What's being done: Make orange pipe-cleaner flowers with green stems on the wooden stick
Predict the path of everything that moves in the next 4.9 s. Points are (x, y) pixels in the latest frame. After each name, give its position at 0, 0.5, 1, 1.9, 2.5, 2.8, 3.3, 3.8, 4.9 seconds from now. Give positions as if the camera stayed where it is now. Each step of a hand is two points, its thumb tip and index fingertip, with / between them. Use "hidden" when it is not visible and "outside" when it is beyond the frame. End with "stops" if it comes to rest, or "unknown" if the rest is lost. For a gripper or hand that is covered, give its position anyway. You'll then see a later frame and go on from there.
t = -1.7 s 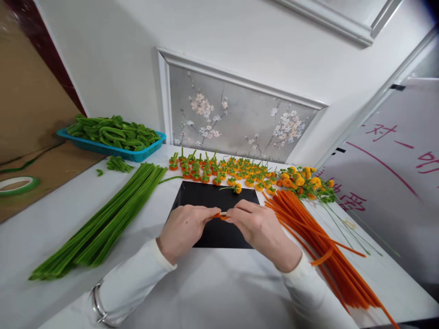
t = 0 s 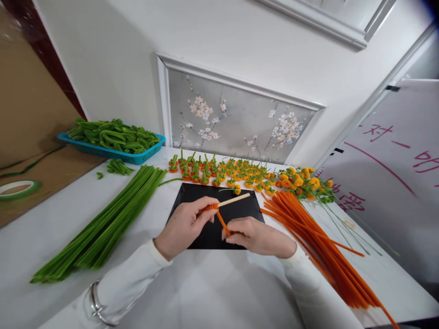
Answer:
thin wooden stick: (224, 204) (215, 199) (239, 236) (224, 203) (224, 210) (220, 212) (229, 227) (226, 211) (233, 227)
orange pipe cleaner: (222, 220) (219, 213) (233, 224) (223, 220) (225, 215) (222, 215) (224, 220) (223, 219) (227, 224)
left hand: (214, 210)/(221, 208) (210, 205)/(212, 211) (225, 236)/(223, 247) (213, 210)/(219, 209) (216, 213)/(223, 213) (213, 211)/(217, 222) (218, 225)/(220, 228) (216, 215)/(224, 211) (220, 225)/(226, 229)
right hand: (230, 235)/(227, 244) (237, 218)/(231, 220) (233, 202)/(235, 210) (229, 239)/(241, 249) (237, 211)/(227, 211) (235, 212)/(227, 213) (229, 209)/(227, 212) (230, 231)/(231, 239) (231, 217)/(236, 228)

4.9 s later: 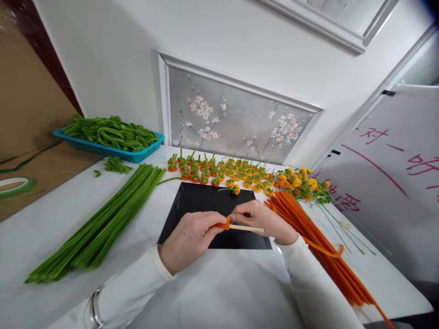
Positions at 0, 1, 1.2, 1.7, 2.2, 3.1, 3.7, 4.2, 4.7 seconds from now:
thin wooden stick: (234, 227) (225, 213) (224, 212) (218, 205) (221, 217) (229, 218) (223, 208) (222, 211) (230, 221)
orange pipe cleaner: (227, 223) (223, 220) (224, 220) (220, 213) (218, 220) (221, 219) (223, 217) (219, 214) (224, 219)
left hand: (220, 225)/(227, 229) (221, 220)/(225, 225) (222, 217)/(222, 225) (213, 209)/(218, 209) (215, 219)/(219, 221) (218, 220)/(225, 220) (219, 212)/(222, 215) (215, 217)/(220, 226) (225, 226)/(218, 235)
right hand: (231, 217)/(236, 227) (229, 212)/(227, 217) (227, 213)/(224, 216) (229, 221)/(229, 227) (225, 215)/(221, 217) (226, 221)/(230, 231) (226, 231)/(232, 244) (233, 215)/(226, 221) (230, 207)/(231, 216)

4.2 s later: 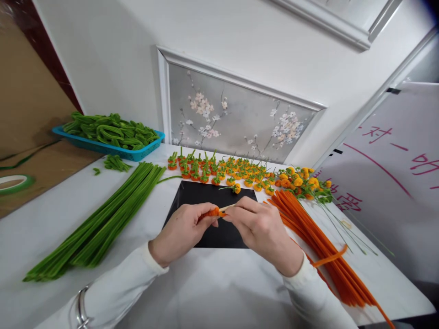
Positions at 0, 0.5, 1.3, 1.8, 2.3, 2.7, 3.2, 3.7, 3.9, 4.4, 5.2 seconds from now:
thin wooden stick: (222, 210) (230, 221) (230, 222) (236, 228) hidden hidden hidden hidden hidden (234, 229) (233, 218)
orange pipe cleaner: (219, 213) (224, 218) (226, 216) (230, 226) (223, 228) (217, 228) (218, 226) (221, 222) (219, 222) (227, 228) (225, 219)
left hand: (215, 216)/(219, 225) (225, 225)/(218, 235) (226, 221)/(225, 236) (228, 229)/(224, 232) (225, 227)/(221, 227) (222, 225)/(221, 223) (222, 224)/(222, 221) (215, 221)/(221, 215) (216, 222)/(221, 216) (221, 228)/(224, 231) (226, 223)/(229, 219)
right hand: (233, 215)/(226, 220) (230, 206)/(231, 215) (230, 207)/(228, 214) (236, 217)/(235, 229) (228, 226)/(227, 232) (227, 226)/(226, 234) (226, 224)/(225, 233) (226, 225)/(223, 227) (225, 223)/(225, 228) (234, 218)/(232, 223) (233, 223)/(231, 232)

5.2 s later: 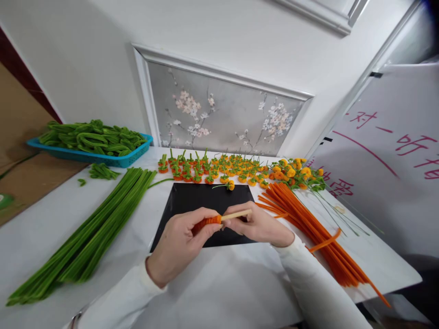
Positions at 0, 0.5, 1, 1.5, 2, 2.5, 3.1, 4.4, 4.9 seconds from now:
thin wooden stick: (225, 218) (220, 209) (219, 210) (217, 209) (215, 207) (211, 201) (223, 219) (221, 217) (222, 222)
orange pipe cleaner: (217, 219) (213, 214) (213, 214) (213, 213) (209, 211) (211, 212) (219, 216) (216, 218) (217, 221)
left hand: (218, 224)/(222, 219) (211, 219)/(220, 211) (210, 219)/(218, 210) (205, 218)/(216, 208) (204, 217)/(214, 207) (205, 211)/(210, 203) (214, 223)/(218, 221) (213, 222)/(220, 219) (216, 226)/(215, 233)
right hand: (225, 223)/(224, 232) (215, 220)/(216, 221) (214, 218)/(219, 225) (212, 216)/(215, 227) (208, 214)/(215, 226) (223, 224)/(229, 233) (223, 203)/(221, 205) (222, 207)/(222, 211) (221, 212)/(223, 217)

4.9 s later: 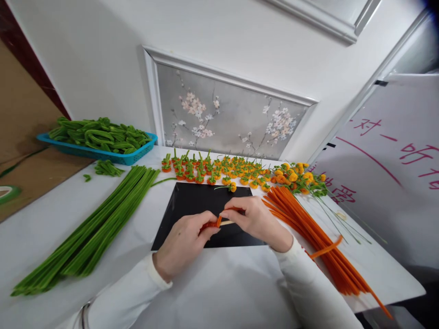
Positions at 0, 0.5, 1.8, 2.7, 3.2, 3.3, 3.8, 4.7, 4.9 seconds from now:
thin wooden stick: (224, 223) (219, 213) (228, 229) (217, 211) (227, 220) (228, 225) (228, 224) (219, 213) (225, 223)
left hand: (218, 226)/(217, 233) (214, 218)/(219, 212) (217, 230)/(225, 221) (210, 217)/(218, 213) (217, 225)/(221, 226) (218, 227)/(221, 228) (219, 227)/(225, 225) (213, 218)/(218, 221) (218, 227)/(222, 227)
right hand: (224, 212)/(225, 218) (226, 225)/(227, 235) (228, 219)/(234, 228) (225, 228)/(232, 236) (228, 209)/(223, 212) (228, 210)/(225, 214) (229, 223)/(230, 231) (224, 222)/(224, 227) (226, 213)/(223, 216)

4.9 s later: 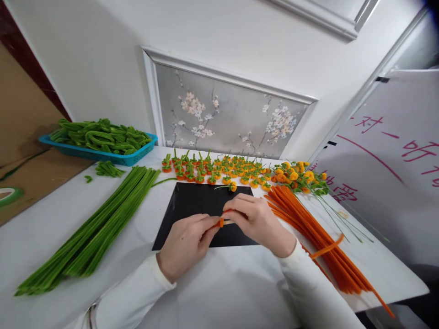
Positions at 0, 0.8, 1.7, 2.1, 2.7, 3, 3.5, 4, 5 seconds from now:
thin wooden stick: (225, 222) (222, 214) (226, 223) (229, 227) (216, 208) (218, 209) (228, 220) (230, 225) (218, 177)
orange pipe cleaner: (221, 222) (217, 217) (218, 222) (224, 224) (218, 213) (216, 216) (224, 221) (224, 224) (226, 181)
left hand: (218, 226)/(222, 227) (215, 222)/(223, 214) (218, 223)/(223, 216) (216, 228)/(222, 224) (214, 216)/(218, 204) (210, 217)/(217, 206) (222, 228)/(229, 223) (223, 227)/(227, 231) (218, 187)/(222, 181)
right hand: (225, 213)/(223, 215) (229, 223)/(230, 233) (227, 213)/(223, 216) (227, 213)/(229, 217) (230, 223)/(229, 231) (227, 226)/(230, 234) (228, 209)/(227, 213) (232, 216)/(231, 224) unknown

